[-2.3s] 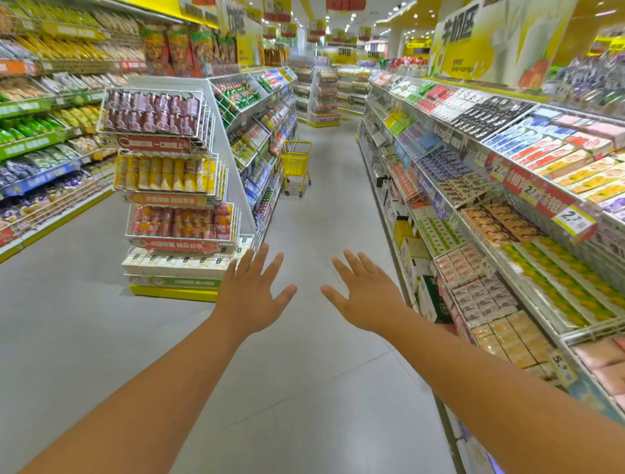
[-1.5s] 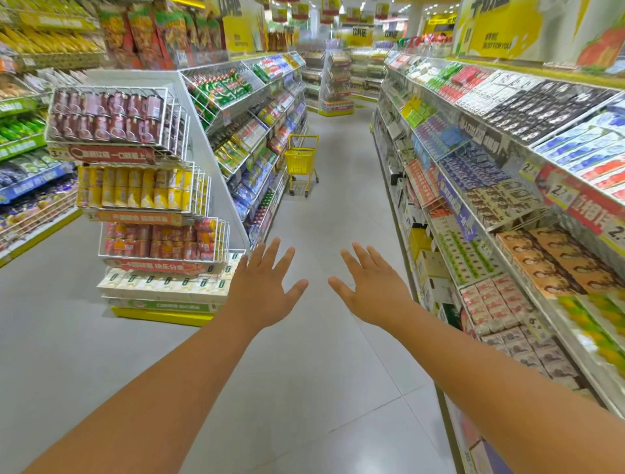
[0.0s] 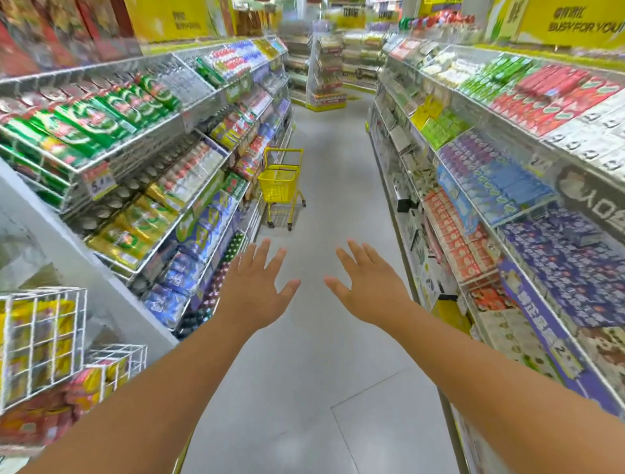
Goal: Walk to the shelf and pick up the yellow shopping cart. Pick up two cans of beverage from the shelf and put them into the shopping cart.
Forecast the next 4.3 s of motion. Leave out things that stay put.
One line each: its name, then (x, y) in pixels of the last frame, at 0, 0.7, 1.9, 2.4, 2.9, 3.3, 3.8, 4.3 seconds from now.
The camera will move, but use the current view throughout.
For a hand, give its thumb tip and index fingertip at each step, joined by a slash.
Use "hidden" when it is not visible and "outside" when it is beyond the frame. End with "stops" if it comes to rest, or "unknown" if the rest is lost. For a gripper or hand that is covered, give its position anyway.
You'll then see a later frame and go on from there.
left hand: (297, 274)/(281, 242) (295, 165)/(286, 153) (303, 112)/(296, 109) (303, 101)/(295, 97) (302, 101)/(293, 98) (289, 102)/(278, 101) (280, 103)/(268, 104) (280, 112)/(269, 115)
right hand: (329, 271)/(341, 240) (313, 160)/(321, 147) (313, 103)/(314, 101) (309, 97)/(310, 95) (309, 95)/(305, 94) (295, 97)/(290, 97) (285, 98)/(277, 99) (284, 106)/(274, 109)

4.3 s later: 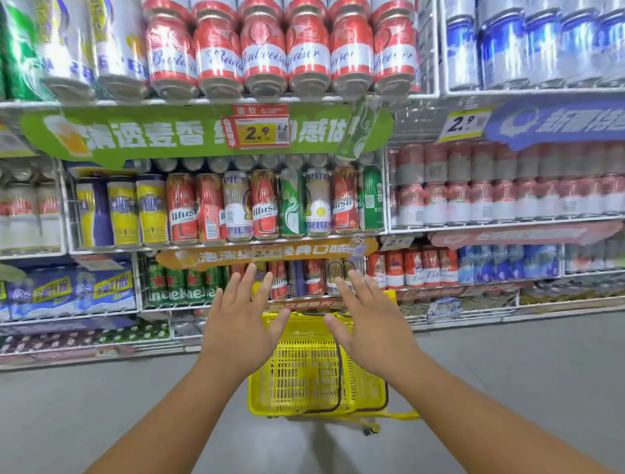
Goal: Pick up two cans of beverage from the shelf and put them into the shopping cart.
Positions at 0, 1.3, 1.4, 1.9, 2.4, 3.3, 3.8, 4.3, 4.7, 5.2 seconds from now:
yellow and purple can: hidden (258, 279) (258, 279) (258, 279) (260, 278) (258, 290) (275, 350) (283, 381) (285, 382) (309, 380)
yellow and purple can: (297, 279) (297, 279) (297, 279) (297, 279) (296, 274) (299, 282) (300, 347) (307, 387) (309, 388) (330, 381)
left hand: (287, 309)/(268, 273) (260, 301)/(250, 282) (261, 299)/(250, 282) (265, 275)/(253, 257) (269, 272)/(251, 253) (271, 290)/(256, 277) (283, 342)/(268, 331) (291, 369)/(279, 364) (292, 371)/(280, 369) (293, 337)/(281, 323)
right hand: (327, 313)/(340, 275) (287, 301)/(297, 279) (288, 298)/(298, 277) (287, 277)/(298, 259) (287, 269)/(297, 248) (288, 287)/(302, 273) (292, 338)/(298, 324) (295, 371)/(304, 366) (299, 373)/(307, 368) (301, 343)/(313, 326)

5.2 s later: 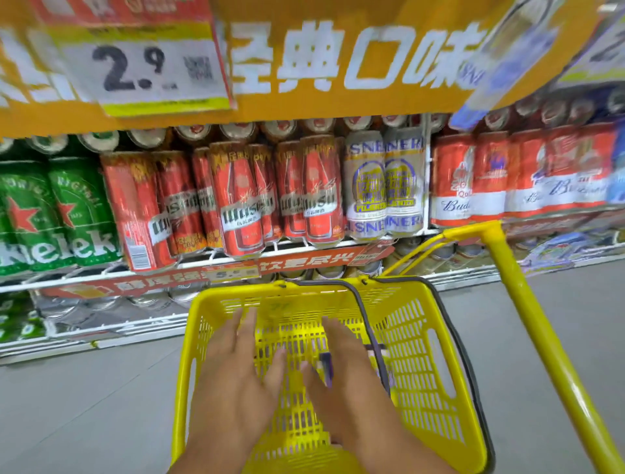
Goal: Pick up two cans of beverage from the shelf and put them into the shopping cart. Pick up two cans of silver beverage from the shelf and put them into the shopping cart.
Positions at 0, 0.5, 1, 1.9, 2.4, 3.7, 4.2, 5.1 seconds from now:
yellow and purple can: (316, 397) (356, 389) stops
yellow and purple can: (351, 392) (383, 379) stops
silver Pilsner can: (366, 186) (366, 186) (366, 186) (368, 188) (373, 191) (265, 395) (275, 406) (296, 401)
silver Pilsner can: (403, 182) (403, 182) (403, 182) (399, 187) (414, 186) (319, 380) (325, 401) (323, 397)
left hand: (284, 345)/(252, 310) (334, 253)/(294, 196) (378, 217)/(335, 171) (393, 181)/(348, 132) (404, 202)/(359, 173) (282, 375)/(267, 368) (287, 388)/(274, 389) (288, 380)/(264, 357)
right hand: (304, 357)/(325, 310) (399, 255)/(416, 196) (426, 226)/(434, 169) (392, 173)/(408, 123) (403, 190)/(433, 135) (306, 368)/(314, 352) (307, 388)/(324, 379) (314, 377)/(327, 363)

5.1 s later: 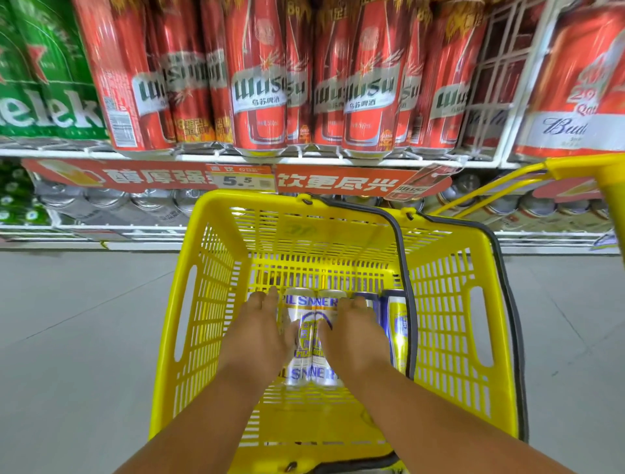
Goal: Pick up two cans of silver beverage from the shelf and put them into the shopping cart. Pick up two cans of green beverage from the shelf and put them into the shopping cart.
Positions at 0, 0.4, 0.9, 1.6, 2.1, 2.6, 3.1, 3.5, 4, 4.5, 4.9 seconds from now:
left hand: (293, 314)/(270, 286) (294, 313)/(281, 268) (296, 311)/(262, 244) unknown
right hand: (322, 317)/(339, 305) (317, 316)/(332, 269) (325, 304)/(345, 237) unknown

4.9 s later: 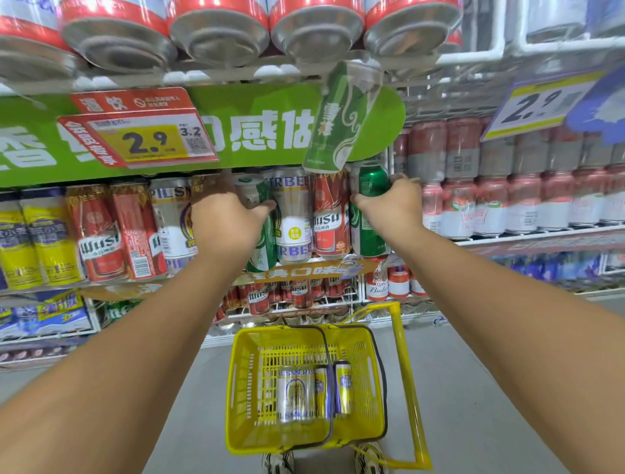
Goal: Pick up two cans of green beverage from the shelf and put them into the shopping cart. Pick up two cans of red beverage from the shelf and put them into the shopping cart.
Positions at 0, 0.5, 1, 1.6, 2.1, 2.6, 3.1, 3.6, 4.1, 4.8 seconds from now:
green beer can: (257, 223) (252, 240) (257, 320) (255, 378) (262, 395) (267, 397) (267, 395) (262, 397) stops
green beer can: (371, 210) (383, 219) (358, 302) (302, 372) (296, 388) (297, 397) stops
left hand: (276, 198)/(245, 214) (270, 222)/(229, 205) (268, 288)/(228, 257) (265, 353)/(238, 331) (273, 377)/(260, 374) (278, 377)/(271, 371) (274, 380)/(263, 380) (273, 367)/(253, 349) (256, 361)/(241, 335) (221, 313)/(190, 272)
right hand: (348, 195)/(375, 190) (371, 205)/(394, 197) (345, 283)/(360, 268) (292, 361)/(301, 352) (288, 378)/(294, 375) (290, 384)/(297, 388) (285, 384)/(297, 389) (283, 371)/(307, 353) (287, 354)/(300, 320) (293, 314)/(312, 263)

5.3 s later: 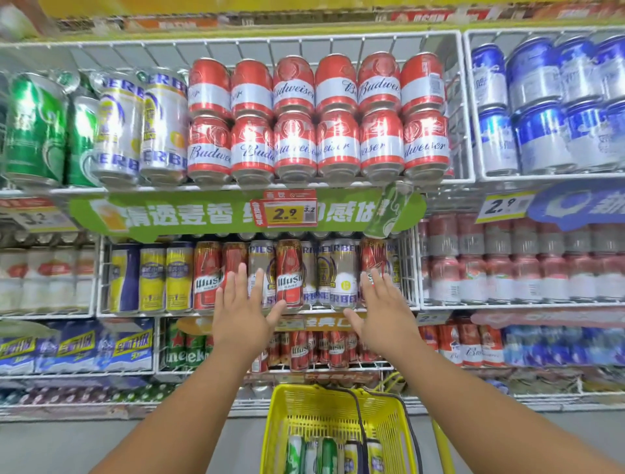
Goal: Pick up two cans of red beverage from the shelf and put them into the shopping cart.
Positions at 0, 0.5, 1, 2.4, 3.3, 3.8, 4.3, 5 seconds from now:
red Wusu can: (289, 274) (289, 274) (289, 274) (292, 272) (312, 374) (304, 431) (317, 446) (347, 461)
red Wusu can: (375, 268) (375, 268) (375, 268) (378, 275) (397, 387) (373, 436) (380, 444) (378, 466)
left hand: (282, 299)/(257, 267) (299, 281)/(269, 256) (307, 272)/(272, 260) (311, 278)/(285, 274) (330, 379)/(311, 366) (319, 438)/(302, 424) (328, 450)/(317, 436) (359, 461)/(346, 456)
right hand: (346, 304)/(367, 270) (353, 291)/(377, 261) (362, 275)/(384, 263) (367, 266)/(378, 264) (384, 381)/(397, 374) (358, 428)/(369, 421) (368, 436)/(378, 429) (368, 458)/(373, 456)

